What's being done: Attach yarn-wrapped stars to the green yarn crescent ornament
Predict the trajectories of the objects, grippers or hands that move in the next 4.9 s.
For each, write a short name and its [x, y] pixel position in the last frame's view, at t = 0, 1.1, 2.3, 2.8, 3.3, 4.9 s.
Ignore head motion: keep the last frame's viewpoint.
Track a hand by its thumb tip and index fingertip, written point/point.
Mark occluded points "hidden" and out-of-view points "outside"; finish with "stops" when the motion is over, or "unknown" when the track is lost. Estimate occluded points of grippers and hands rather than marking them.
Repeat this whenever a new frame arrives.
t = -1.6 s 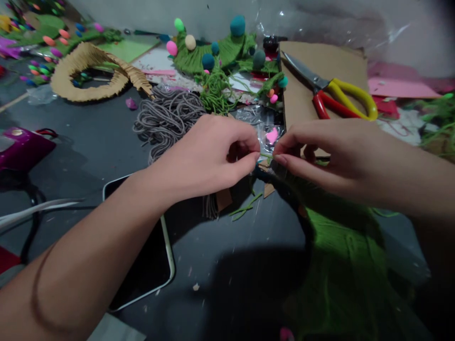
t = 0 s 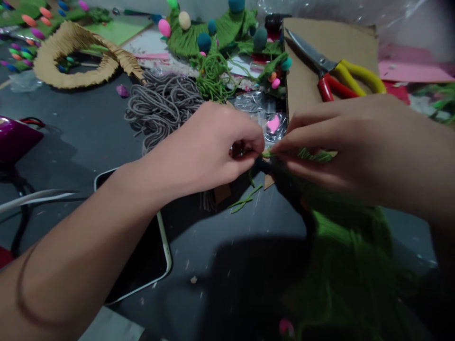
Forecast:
left hand: [258, 155]/[254, 166] [261, 156]/[256, 164] [249, 155]/[254, 163] [248, 159]/[252, 152] [256, 159]/[252, 162] [251, 155]/[253, 161]
right hand: [285, 158]/[282, 166] [287, 163]/[285, 166] [286, 157]/[288, 160] [285, 155]/[291, 159] [284, 157]/[284, 160] [279, 159]/[278, 164]

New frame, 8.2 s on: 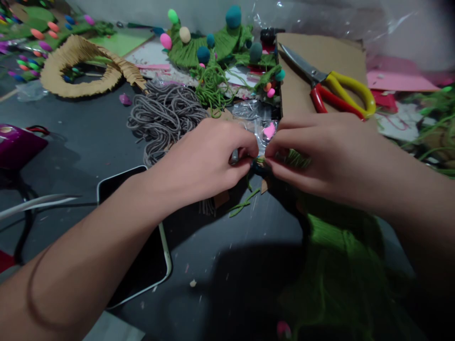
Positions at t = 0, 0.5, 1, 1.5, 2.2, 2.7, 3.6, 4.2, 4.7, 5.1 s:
right hand: [273, 163]/[273, 165] [270, 164]/[272, 165] [271, 163]/[272, 166] [270, 164]/[273, 167] [269, 166]/[272, 167] [269, 166]/[271, 167] [282, 164]/[271, 168] [279, 169]/[268, 173] [281, 169]/[270, 173] [282, 167]/[269, 171]

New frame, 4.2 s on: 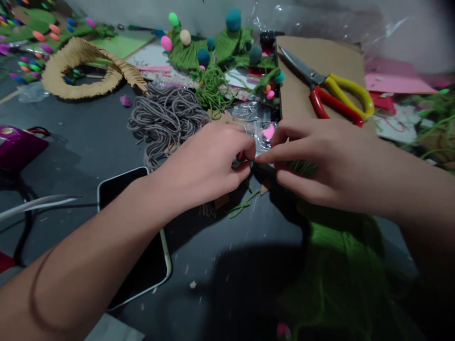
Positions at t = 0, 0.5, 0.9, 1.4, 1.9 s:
right hand: [278, 171]/[268, 175] [281, 170]/[270, 175] [282, 169]/[269, 173] [285, 166]/[273, 173] [286, 168]/[277, 175]

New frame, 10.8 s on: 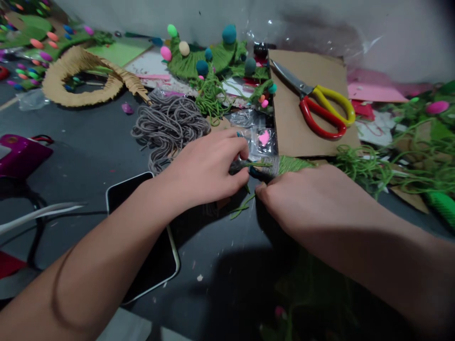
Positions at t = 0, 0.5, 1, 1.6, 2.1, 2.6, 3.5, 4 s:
small red and tan cardboard scrap: [259, 192] [271, 175] [287, 153] [305, 133] [273, 157] [269, 161] stops
green yarn offcuts: [242, 207] [241, 209] [279, 142] [260, 198] [246, 238] stops
left hand: [244, 168]/[242, 164] [243, 168]/[242, 163] [246, 166]/[245, 161] [268, 163]/[261, 180] [250, 171]/[248, 183] [250, 168]/[250, 165] [251, 168]/[251, 163] [248, 170]/[250, 163]
right hand: [277, 198]/[279, 214] [273, 197]/[280, 209] [288, 145]/[290, 144] [308, 122]/[293, 111] [278, 161]/[276, 155] [273, 162]/[272, 159] stops

